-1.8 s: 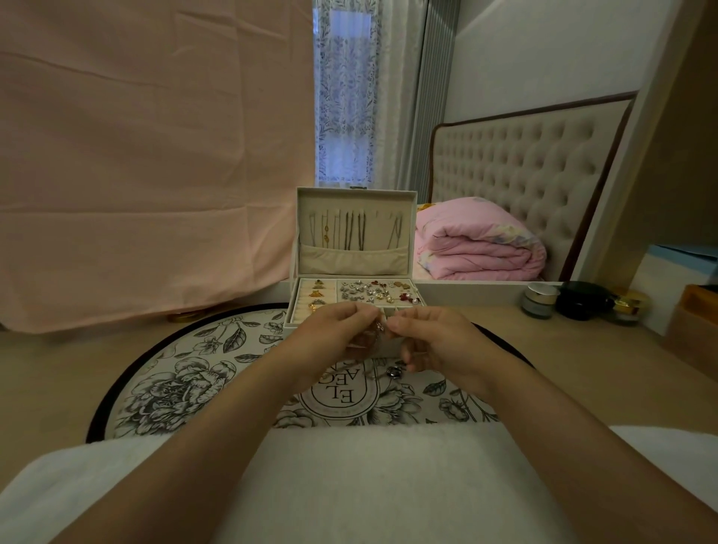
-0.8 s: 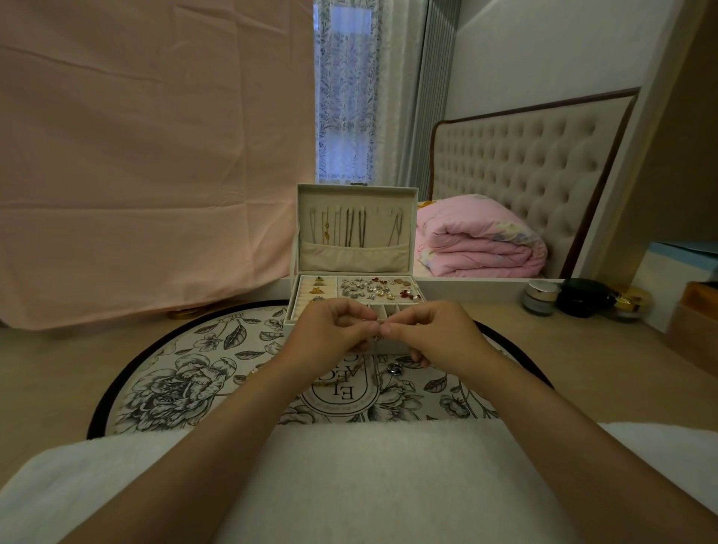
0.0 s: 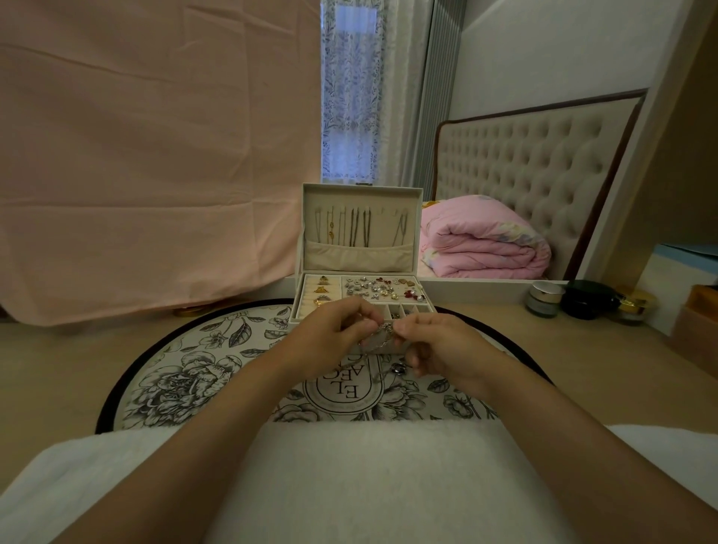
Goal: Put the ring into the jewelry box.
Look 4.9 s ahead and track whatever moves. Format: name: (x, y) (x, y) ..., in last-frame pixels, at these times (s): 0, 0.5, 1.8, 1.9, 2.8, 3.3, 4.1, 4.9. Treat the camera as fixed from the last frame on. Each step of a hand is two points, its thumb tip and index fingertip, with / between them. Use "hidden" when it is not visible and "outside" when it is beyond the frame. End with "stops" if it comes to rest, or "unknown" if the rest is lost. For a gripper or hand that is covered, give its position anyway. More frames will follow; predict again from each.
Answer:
tangled chain necklace with round pendant: (388, 345) (357, 342) (333, 363) (332, 359) (328, 358) (328, 349) (333, 354) (315, 374)
left hand: (373, 323)/(383, 325) (346, 342)/(339, 342) (328, 346)/(327, 354) (323, 340)/(327, 346) (321, 351)/(324, 354) (323, 341)/(325, 349) (332, 341)/(331, 352) (325, 345)/(328, 350)
right hand: (392, 327)/(385, 335) (366, 327)/(351, 336) (343, 348)/(339, 353) (342, 341)/(339, 346) (332, 359)/(329, 352) (331, 337)/(330, 347) (338, 341)/(335, 353) (342, 350)/(332, 342)

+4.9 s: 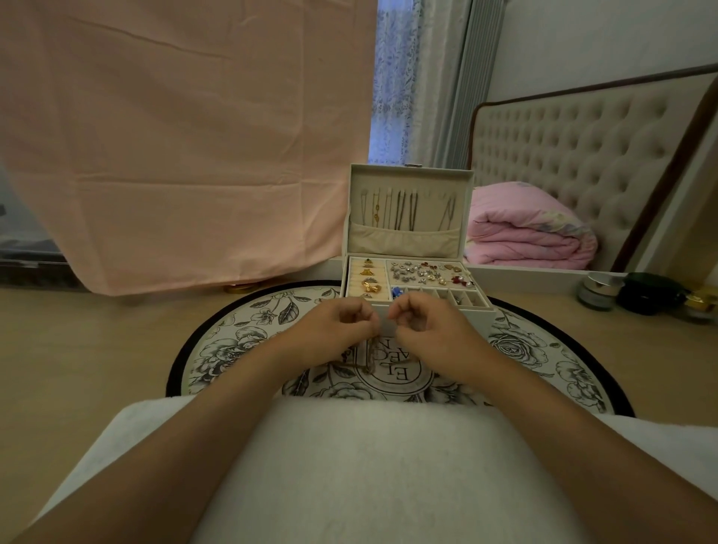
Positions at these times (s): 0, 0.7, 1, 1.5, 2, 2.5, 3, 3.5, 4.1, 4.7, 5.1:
tangled chain necklace with round pendant: (368, 353) (382, 348) (377, 349) (371, 361) (386, 362) (394, 339) (397, 353) (347, 356) (329, 342) (331, 343) (334, 361)
gold chain with colorful charms: hidden hidden hidden hidden hidden (369, 368) (370, 368) (346, 370) hidden hidden hidden
left hand: (378, 326)/(381, 331) (387, 336)/(387, 325) (391, 320)/(390, 320) (386, 326)/(391, 341) (374, 308)/(375, 330) (364, 287)/(352, 297) (346, 256)/(375, 271) (226, 302)/(248, 307) (286, 338)/(291, 341) (283, 314)/(284, 331) (284, 352)/(273, 364)
right hand: (395, 332)/(386, 323) (389, 319)/(389, 337) (391, 311)/(389, 331) (382, 344)/(388, 351) (398, 318)/(411, 340) (416, 289)/(421, 303) (406, 299)/(394, 290) (309, 304)/(307, 303) (356, 351)/(342, 340) (399, 288)/(403, 305) (421, 353)/(432, 354)

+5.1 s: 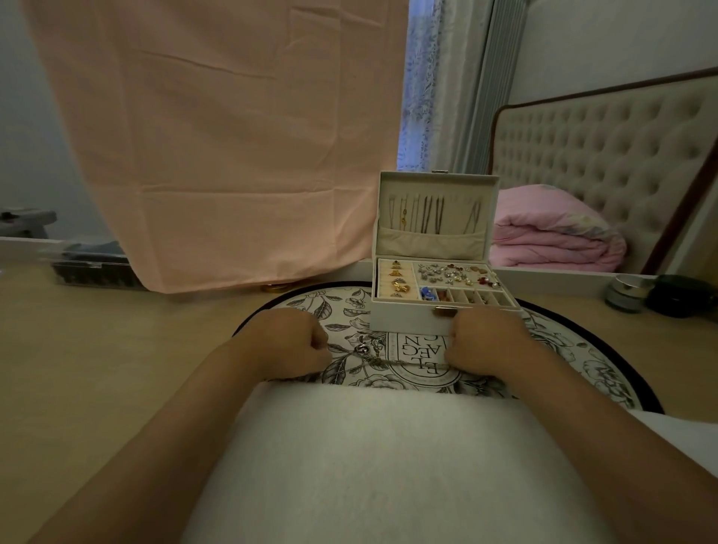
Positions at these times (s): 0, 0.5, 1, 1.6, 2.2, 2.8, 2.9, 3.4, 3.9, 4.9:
tangled chain necklace with round pendant: (368, 354) (365, 346) (370, 347) (391, 334) (397, 335) (392, 341) (394, 338) (380, 338) (378, 346) (393, 337)
left hand: (323, 345)/(313, 356) (331, 312)/(337, 323) (330, 314)/(331, 319) (385, 322)/(393, 328) (389, 319)/(392, 333) (400, 322)/(402, 328) (398, 319)/(400, 326) (378, 307)/(379, 314) (359, 336)/(360, 341) (359, 292)/(364, 305)
right hand: (450, 349)/(461, 350) (394, 340)/(396, 348) (405, 324)/(406, 338) (411, 330)/(402, 323) (411, 311)/(404, 324) (408, 317)/(408, 308) (413, 323)/(413, 321) (414, 326)/(410, 320) (434, 346)/(424, 335) (392, 309)/(385, 318)

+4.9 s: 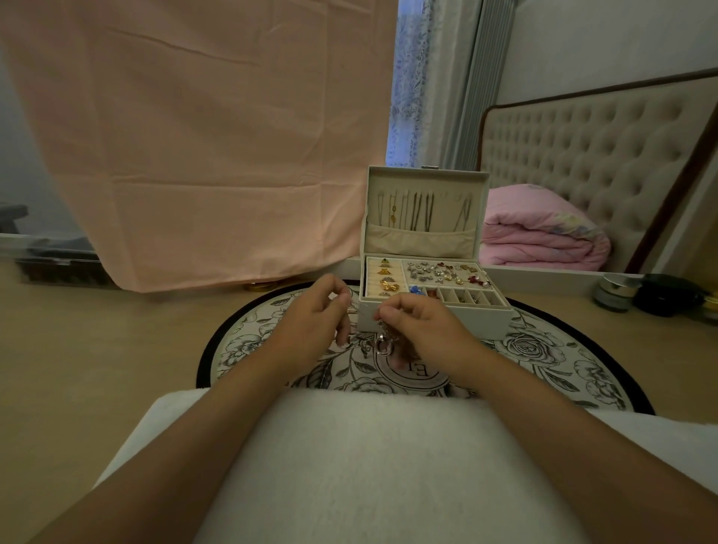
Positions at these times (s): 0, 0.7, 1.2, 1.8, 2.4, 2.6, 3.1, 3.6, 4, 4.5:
tangled chain necklace with round pendant: (381, 339) (384, 336) (388, 341) (389, 332) (379, 335) (378, 334) (366, 333) (372, 332) (381, 349) (388, 333)
left hand: (347, 292)/(351, 305) (350, 322)/(358, 320) (378, 359)/(382, 288) (362, 352)/(369, 328) (358, 302)/(373, 306) (371, 340)/(385, 324) (345, 319)/(353, 306) (363, 313)/(356, 332) (377, 328)/(384, 323) (381, 333)/(390, 320)
right hand: (381, 310)/(373, 319) (390, 331)/(378, 328) (384, 330)/(377, 325) (388, 340)/(385, 335) (387, 348)/(375, 326) (381, 340)/(371, 320) (390, 336)/(387, 323) (385, 318)/(385, 318) (387, 312)/(385, 314) (389, 308)/(384, 317)

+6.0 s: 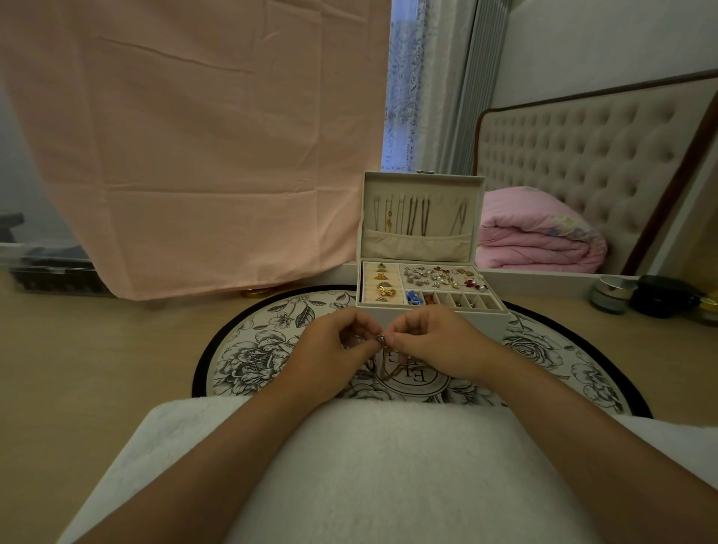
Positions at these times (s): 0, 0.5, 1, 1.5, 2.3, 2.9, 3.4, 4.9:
tangled chain necklace with round pendant: (383, 345) (376, 364) (374, 362) (378, 355) (386, 346) (380, 348) (384, 356) (395, 337)
left hand: (379, 344)/(379, 332) (381, 332)/(382, 330) (377, 326)/(380, 333) (361, 323)/(364, 342) (385, 332)/(392, 323) (378, 327)/(389, 323) (377, 335)/(380, 340) (344, 321)/(340, 330)
right hand: (386, 335)/(380, 342) (387, 327)/(383, 331) (379, 326)/(380, 343) (389, 342)/(387, 341) (391, 324)/(387, 332) (390, 324)/(383, 336) (384, 329)/(380, 336) (410, 315)/(429, 323)

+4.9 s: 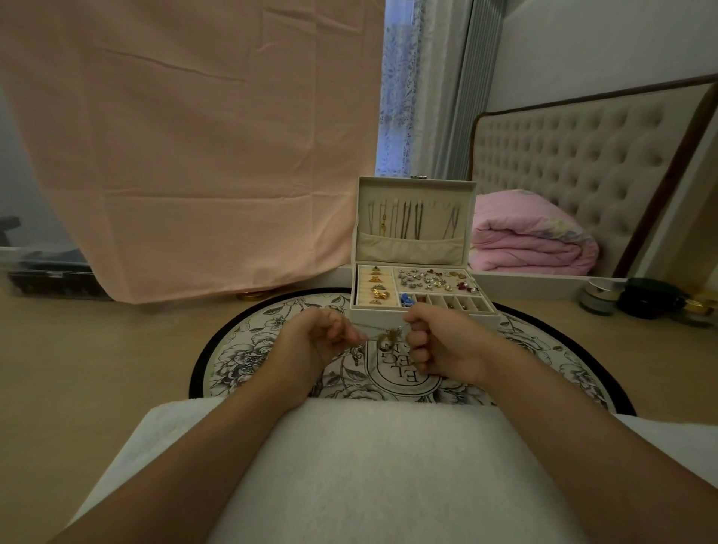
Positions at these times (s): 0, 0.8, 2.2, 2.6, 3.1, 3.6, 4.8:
tangled chain necklace with round pendant: (387, 339) (367, 372) (450, 358) (438, 355) (407, 357) (412, 356) (395, 345)
gold chain with colorful charms: hidden (414, 391) hidden (536, 372) (536, 372) (536, 372) hidden
left hand: (337, 323)/(333, 332) (342, 314)/(334, 330) (418, 338)/(426, 350) (395, 318)/(409, 328) (353, 331)/(357, 331) (406, 354)/(403, 355) (390, 299)/(394, 321)
right hand: (402, 317)/(420, 325) (372, 347)/(373, 337) (500, 348)/(491, 347) (457, 351)/(459, 358) (421, 353)/(423, 360) (421, 345)/(422, 354) (440, 357)/(429, 331)

